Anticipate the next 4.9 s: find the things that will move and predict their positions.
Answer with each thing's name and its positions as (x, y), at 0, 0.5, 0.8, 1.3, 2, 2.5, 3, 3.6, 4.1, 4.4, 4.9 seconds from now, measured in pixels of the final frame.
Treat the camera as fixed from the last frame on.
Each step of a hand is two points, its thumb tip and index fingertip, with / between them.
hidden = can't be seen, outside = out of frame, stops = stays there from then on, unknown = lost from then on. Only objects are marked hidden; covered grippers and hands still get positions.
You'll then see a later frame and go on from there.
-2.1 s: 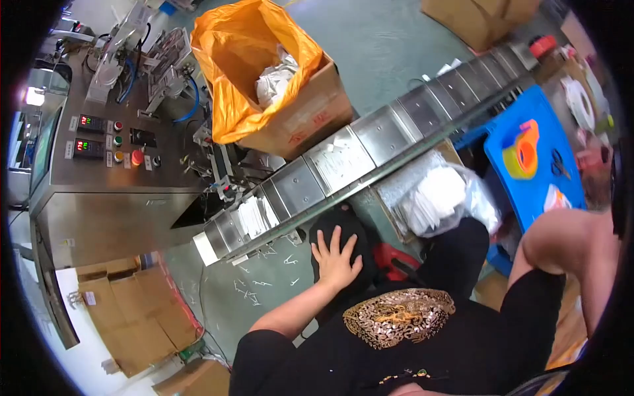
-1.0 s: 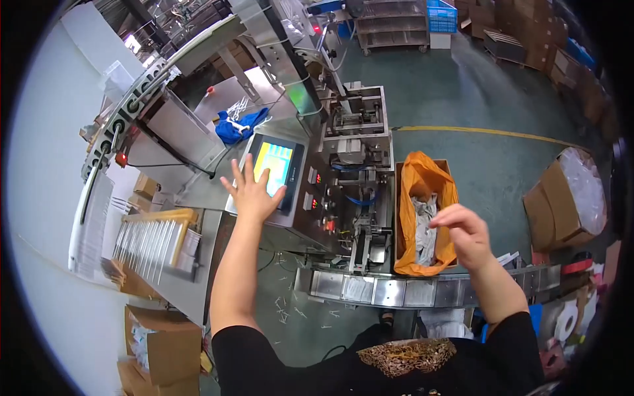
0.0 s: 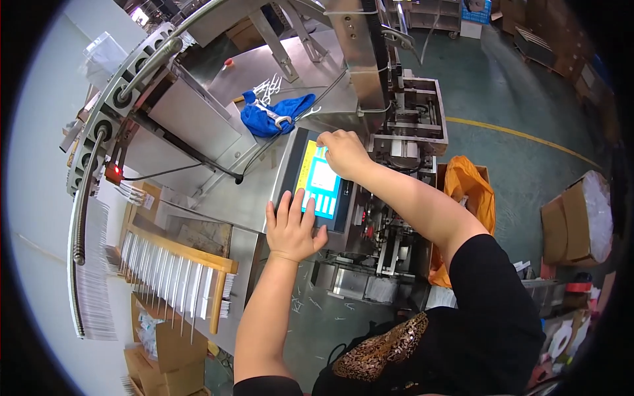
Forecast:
left hand: (322, 225)/(312, 200) (320, 224)/(312, 199) (323, 221)/(311, 199) (320, 226)/(304, 203) (319, 225)/(301, 203) (319, 224)/(301, 195) (319, 224)/(302, 200) (318, 224)/(303, 198) (312, 222)/(301, 197) (310, 219)/(300, 196) unknown
right hand: (334, 147)/(324, 141) (338, 146)/(328, 140) (414, 103)/(411, 98) (387, 48)/(388, 41) (373, 50)/(373, 40) (391, 55)/(392, 56) (399, 70)/(399, 69) (422, 191)/(419, 185) (418, 281)/(416, 277) (415, 296)/(413, 293) (413, 300)/(412, 297)

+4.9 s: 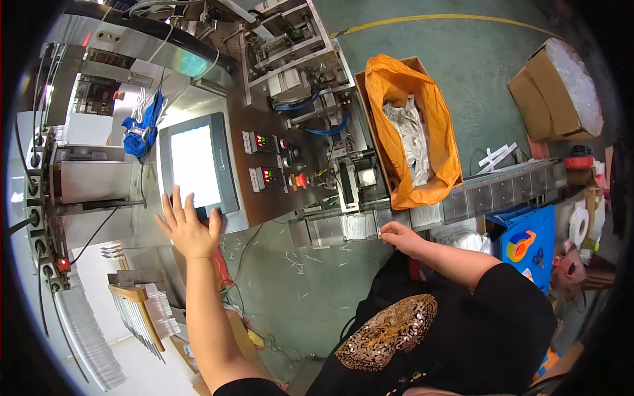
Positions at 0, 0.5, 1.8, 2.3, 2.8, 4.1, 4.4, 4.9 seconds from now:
long white wrapper paper strip: hidden hidden hidden hidden hidden (349, 141) (343, 215) (419, 262)
right hand: (383, 237)/(381, 232) (388, 239)/(386, 235) (351, 127)/(350, 120) (329, 132)/(327, 130) (330, 128)/(334, 127) (354, 173)/(352, 171) (378, 243)/(380, 238) (439, 288)/(437, 286)

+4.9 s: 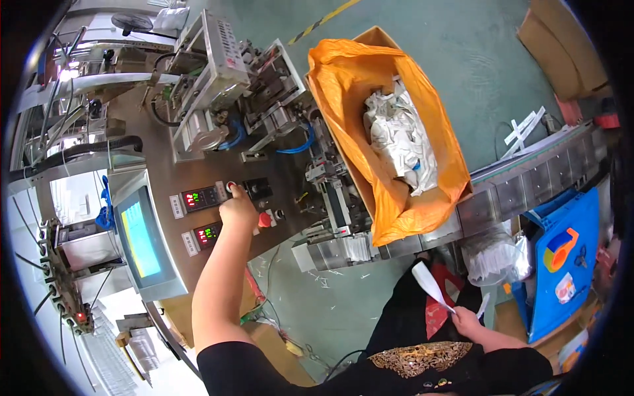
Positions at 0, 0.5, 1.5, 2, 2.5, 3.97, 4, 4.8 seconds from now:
long white wrapper paper strip: (432, 285) (462, 307) (435, 317) (442, 319) (444, 321) (443, 301) (441, 299) (378, 222)
crumpled white wrapper: hidden hidden hidden hidden hidden (336, 150) (337, 156) (355, 286)
left hand: (248, 209)/(236, 185) (330, 186)/(319, 167) (320, 120)/(305, 123) (316, 119)/(324, 117) (322, 108)/(329, 108) (337, 153)/(334, 149) (342, 161)/(339, 157) (360, 289)/(363, 288)
right hand: (454, 315)/(453, 312) (479, 333)/(483, 331) (451, 341)/(456, 339) (454, 339)/(459, 338) (455, 339)/(460, 337) (455, 329)/(457, 328) (453, 325)/(454, 324) (377, 257)/(382, 257)

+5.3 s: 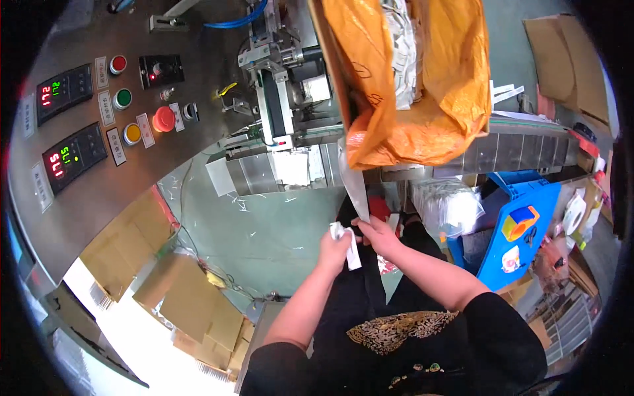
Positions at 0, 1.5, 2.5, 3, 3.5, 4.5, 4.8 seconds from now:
long white wrapper paper strip: (355, 186) (497, 280) (501, 250) (499, 246) (488, 220) (492, 249) (511, 247)
crumpled white wrapper: (345, 241) (458, 269) (495, 236) (483, 185) hidden hidden hidden
left hand: (351, 233)/(352, 232) (468, 269)/(463, 269) (504, 234)/(498, 238) (486, 192)/(475, 184) (494, 217)/(488, 212) (475, 252)/(470, 251) (493, 240)/(488, 238)
right hand: (363, 222)/(357, 223) (488, 279)/(488, 274) (498, 246)/(501, 245) (493, 251)/(492, 243) (478, 237)/(476, 235) (479, 269)/(477, 266) (495, 267)/(496, 263)

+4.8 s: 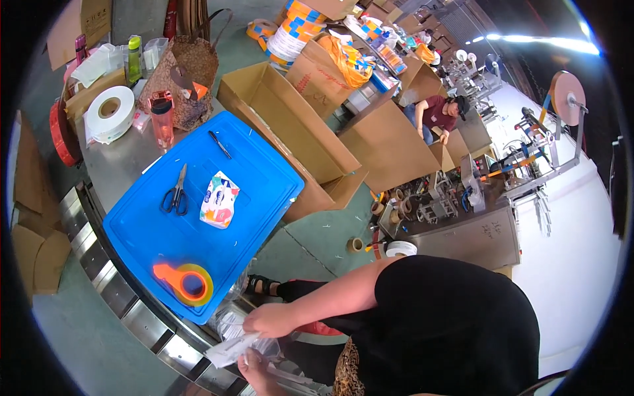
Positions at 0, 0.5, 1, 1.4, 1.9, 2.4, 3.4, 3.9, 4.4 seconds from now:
long white wrapper paper strip: (231, 349) (230, 333) (220, 347) (220, 311) (248, 364) (248, 300) hidden hidden hidden
crumpled white wrapper: hidden hidden hidden (248, 357) (227, 358) (209, 357) hidden hidden hidden
left hand: (244, 351)/(247, 351) (203, 345)/(201, 350) (227, 350)/(228, 340) (259, 354)/(254, 349) (242, 352)/(245, 351) (210, 357)/(212, 357) outside outside (226, 346)/(230, 335)
right hand: (260, 336)/(254, 329) (256, 338)/(254, 326) (246, 352)/(247, 343) (251, 323)/(246, 316) (271, 341)/(260, 336) (269, 323)/(265, 304) outside (293, 350)/(278, 342) (248, 303)/(249, 309)

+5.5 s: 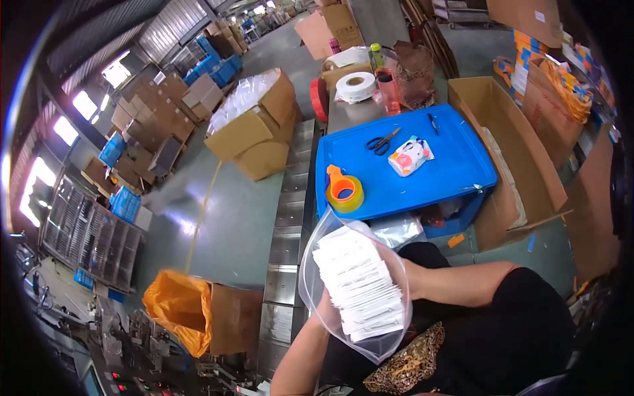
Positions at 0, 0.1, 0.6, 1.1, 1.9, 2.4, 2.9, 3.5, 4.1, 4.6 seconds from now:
clear zip bag of white packets: (357, 284) (373, 283) (400, 273) (410, 274) (411, 293) (412, 293) (408, 291) (430, 284) (388, 294) (344, 284)
left hand: (341, 267)/(360, 257) (350, 271)/(374, 258) (397, 252)/(416, 241) (412, 237)/(433, 220) (385, 291)/(410, 275) (390, 281)/(417, 266) (396, 262)/(425, 247) (389, 269)/(411, 240) (409, 389)/(404, 389) (339, 329)/(334, 328)
right hand: (380, 241)/(351, 260) (394, 236)/(363, 257) (448, 250)/(433, 222) (450, 268)/(434, 225) (491, 320)/(459, 261) (494, 341)/(474, 269) (425, 272)/(422, 241) (461, 219)/(435, 166) (352, 197)/(355, 189) (348, 235)/(349, 231)

